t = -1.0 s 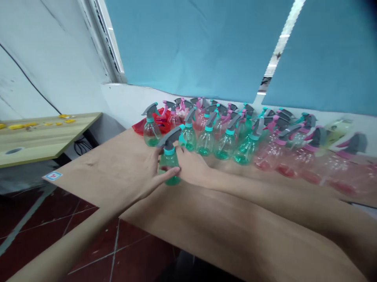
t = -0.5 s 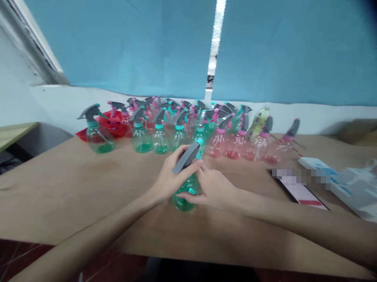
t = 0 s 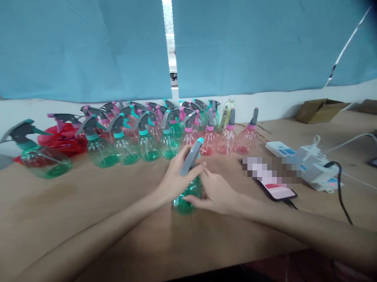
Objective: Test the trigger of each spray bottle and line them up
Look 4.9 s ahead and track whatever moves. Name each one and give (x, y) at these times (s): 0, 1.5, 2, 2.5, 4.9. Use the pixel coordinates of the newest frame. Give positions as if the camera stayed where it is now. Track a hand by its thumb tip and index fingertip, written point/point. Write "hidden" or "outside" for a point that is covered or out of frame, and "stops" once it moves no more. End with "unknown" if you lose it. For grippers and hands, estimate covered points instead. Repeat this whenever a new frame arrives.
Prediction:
green spray bottle with gray head: (187, 186) (166, 169) (166, 170) (166, 170) hidden
left hand: (203, 163)/(199, 157) (173, 155)/(177, 149) (172, 156)/(176, 152) (172, 156)/(176, 152) unknown
right hand: (184, 198)/(186, 170) (185, 176)/(182, 168) stops

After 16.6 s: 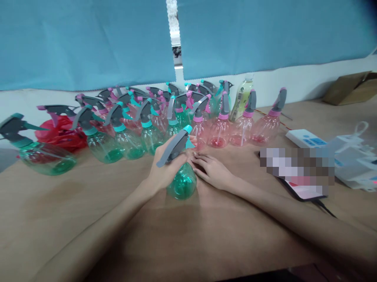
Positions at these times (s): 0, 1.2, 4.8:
green spray bottle with gray head: (181, 171) (174, 172) (72, 149)
green spray bottle with gray head: (102, 141) (102, 141) (99, 152)
left hand: (187, 154)/(190, 147) (178, 157)/(180, 139) unknown

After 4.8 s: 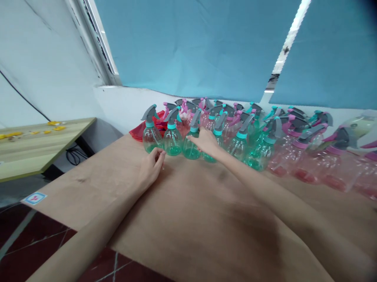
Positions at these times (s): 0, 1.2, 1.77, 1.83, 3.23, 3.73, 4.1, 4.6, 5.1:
green spray bottle with gray head: (192, 141) (270, 200) (302, 188) (302, 188) (307, 186) (306, 186) (309, 186) stops
right hand: (189, 136)/(196, 131) (254, 202)/(255, 177) (298, 211)/(287, 187) (296, 209)/(286, 186) (296, 205)/(285, 185) stops

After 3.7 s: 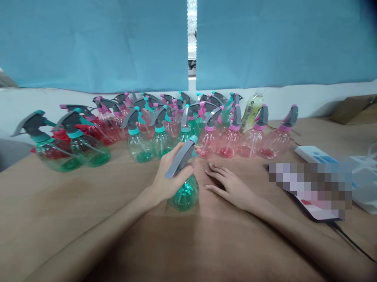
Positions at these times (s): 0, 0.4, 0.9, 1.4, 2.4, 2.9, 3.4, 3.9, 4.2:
left hand: (191, 166)/(195, 155) (191, 166)/(194, 157) (192, 165)/(193, 156) (189, 167)/(190, 163) (191, 167)/(194, 158) (192, 167)/(196, 155) (194, 167)/(197, 153) stops

